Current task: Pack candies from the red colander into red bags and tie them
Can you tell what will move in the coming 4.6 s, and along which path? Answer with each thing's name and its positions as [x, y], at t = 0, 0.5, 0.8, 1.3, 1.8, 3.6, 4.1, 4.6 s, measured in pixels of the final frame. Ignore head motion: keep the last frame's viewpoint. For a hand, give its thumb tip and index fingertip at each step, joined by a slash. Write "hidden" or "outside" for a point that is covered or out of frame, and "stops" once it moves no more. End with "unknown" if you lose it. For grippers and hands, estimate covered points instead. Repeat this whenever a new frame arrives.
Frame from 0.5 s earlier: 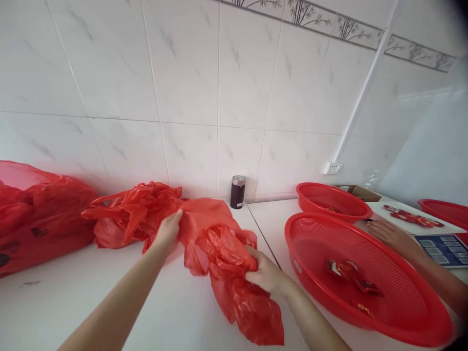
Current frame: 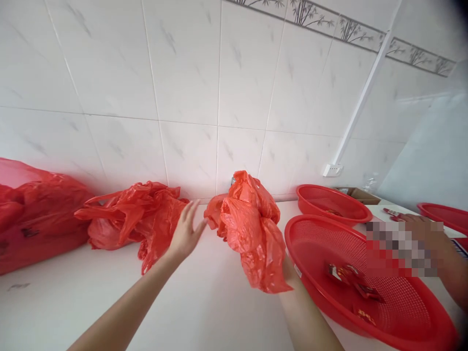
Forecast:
red plastic bag: [214, 213] [214, 213] [214, 213] [240, 268] [239, 308] hidden hidden outside
bunch of crumpled red plastic bags: [219, 225] [210, 191] [196, 223] [198, 222] [219, 212] [214, 227] stops
handful of red wrapped candies: [354, 280] [354, 280] [354, 280] [354, 280] [354, 280] [301, 286] [291, 277] [309, 249]
left hand: [205, 219]/[199, 201] [225, 274]/[232, 261] [229, 288]/[239, 275] [190, 277]/[189, 261] [216, 221]/[217, 211] unknown

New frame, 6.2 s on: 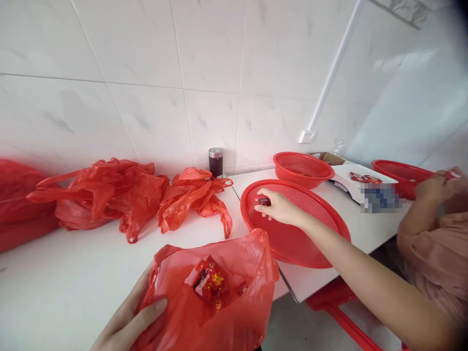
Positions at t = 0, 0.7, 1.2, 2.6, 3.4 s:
red plastic bag: [216, 297] [185, 317] [142, 302] [135, 288] [153, 289]
handful of red wrapped candies: [210, 280] [192, 298] hidden hidden hidden
few red wrapped candies: [263, 202] [221, 308] hidden hidden hidden
left hand: [162, 286]/[156, 262] [111, 294]/[110, 306] outside [121, 240]/[137, 236] [125, 258]/[136, 268]
right hand: [254, 211]/[250, 207] [243, 257]/[236, 239] [204, 183]/[203, 173] [138, 230]/[130, 222] [167, 268]/[181, 258]

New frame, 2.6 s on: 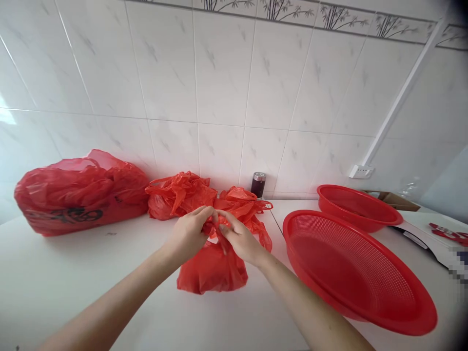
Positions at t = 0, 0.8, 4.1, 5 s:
red plastic bag: [212, 266] [209, 278] hidden hidden
left hand: [206, 228]/[215, 228] [197, 245]/[199, 256] unknown
right hand: [218, 224]/[211, 217] [219, 265]/[229, 261] [360, 271]/[359, 266] [352, 198]/[359, 205]

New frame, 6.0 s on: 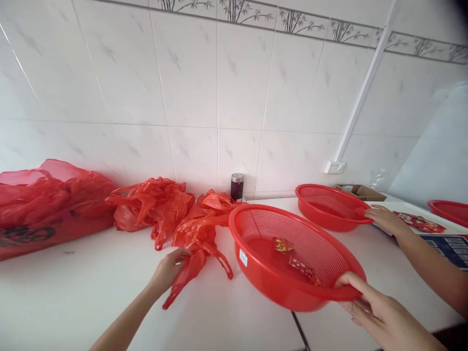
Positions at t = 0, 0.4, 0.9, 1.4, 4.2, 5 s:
red plastic bag: [196, 257] [203, 299] [219, 292] [216, 306] hidden [230, 328]
red plastic colander: [294, 256] [274, 250] stops
handful of red and gold wrapped candies: [294, 258] [282, 235] [282, 235] [282, 235] [272, 259] [272, 268]
left hand: [189, 260]/[194, 259] [193, 303]/[197, 306] [171, 303]/[174, 297] [185, 313]/[194, 300] unknown
right hand: [342, 298]/[339, 284] [261, 291]/[256, 275] [258, 270]/[260, 271] [226, 313]/[222, 317] [276, 256]/[265, 251] [275, 274]/[266, 266]

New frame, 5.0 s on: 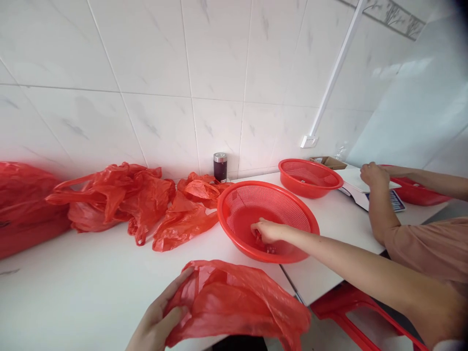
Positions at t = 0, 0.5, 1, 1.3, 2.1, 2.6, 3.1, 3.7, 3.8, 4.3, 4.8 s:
red plastic bag: [234, 302] [206, 291] [169, 303] [164, 319] [139, 296] [130, 313] [110, 323] [143, 306] [159, 299] [135, 316] [135, 315]
handful of red and gold wrapped candies: [263, 240] [203, 275] [162, 311] hidden hidden hidden hidden hidden hidden hidden hidden
left hand: [188, 298]/[193, 270] [194, 298]/[188, 256] [101, 320]/[123, 283] [54, 317]/[67, 313] [143, 259]/[159, 216] [139, 225]/[143, 249] [127, 233]/[135, 257] [139, 269]/[149, 273] [125, 267]/[143, 261] [134, 266]/[139, 261] [83, 309]/[85, 329]
right hand: [266, 244]/[257, 239] [219, 264]/[205, 262] [207, 292]/[191, 264] [231, 272]/[230, 283] [146, 198]/[148, 194] [149, 238]/[155, 226] [125, 257]/[135, 253] [154, 234]/[147, 235] [150, 244]/[144, 240] [146, 263]/[143, 268] [197, 245]/[206, 262]

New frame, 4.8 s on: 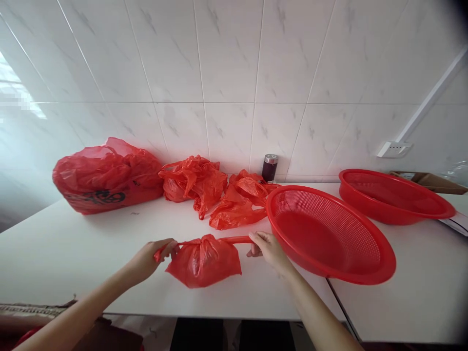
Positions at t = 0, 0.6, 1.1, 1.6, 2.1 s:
red plastic bag: [205, 261] [220, 262] [226, 256] stops
left hand: [177, 244]/[176, 257] [202, 233]/[201, 241] [209, 236]/[202, 241] [210, 239]/[204, 239] [205, 237]/[202, 243]
right hand: [251, 228]/[256, 244] [235, 239]/[240, 241] [243, 235]/[245, 235] [247, 235]/[246, 235] [250, 234]/[251, 232]

